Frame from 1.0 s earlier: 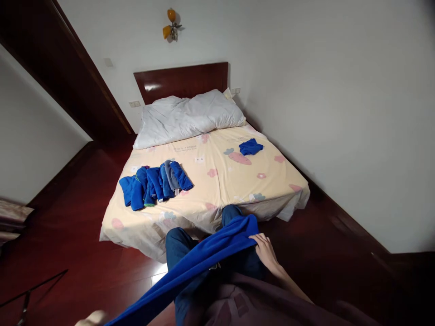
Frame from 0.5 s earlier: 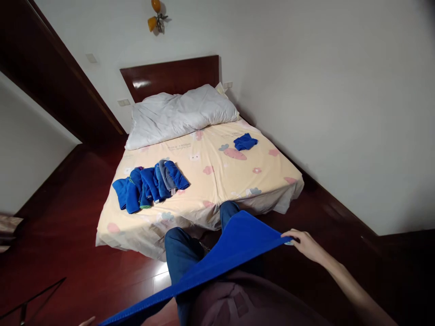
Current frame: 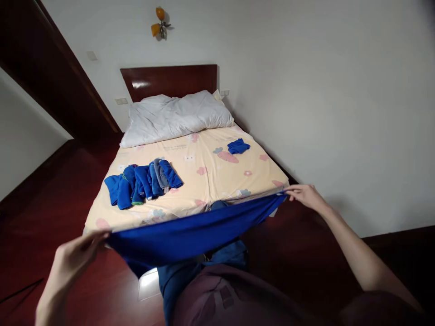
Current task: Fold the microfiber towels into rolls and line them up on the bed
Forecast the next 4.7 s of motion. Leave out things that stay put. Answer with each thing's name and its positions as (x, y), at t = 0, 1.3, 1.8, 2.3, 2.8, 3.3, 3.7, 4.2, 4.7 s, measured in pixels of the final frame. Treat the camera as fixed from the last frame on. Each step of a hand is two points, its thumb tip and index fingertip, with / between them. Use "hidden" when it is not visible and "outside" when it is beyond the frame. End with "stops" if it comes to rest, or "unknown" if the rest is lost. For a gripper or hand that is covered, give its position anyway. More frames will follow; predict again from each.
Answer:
long blue microfiber towel: (197, 234) (236, 175) (225, 159) (225, 173) (227, 176) (225, 172) stops
left hand: (113, 227)/(113, 224) (179, 163)/(176, 167) (184, 173)/(184, 174) (185, 194)/(186, 195) (198, 198)/(198, 197) (216, 189)/(213, 182) (194, 174)/(190, 171) (210, 185)/(208, 178) (210, 186)/(208, 177)
right hand: (284, 191)/(283, 190) (293, 152)/(294, 151) (276, 157)/(274, 157) (274, 176)/(274, 178) (269, 179)/(265, 176) (227, 190)/(226, 182) (227, 189)/(226, 182) (226, 189)/(224, 181) (255, 163)/(258, 160)

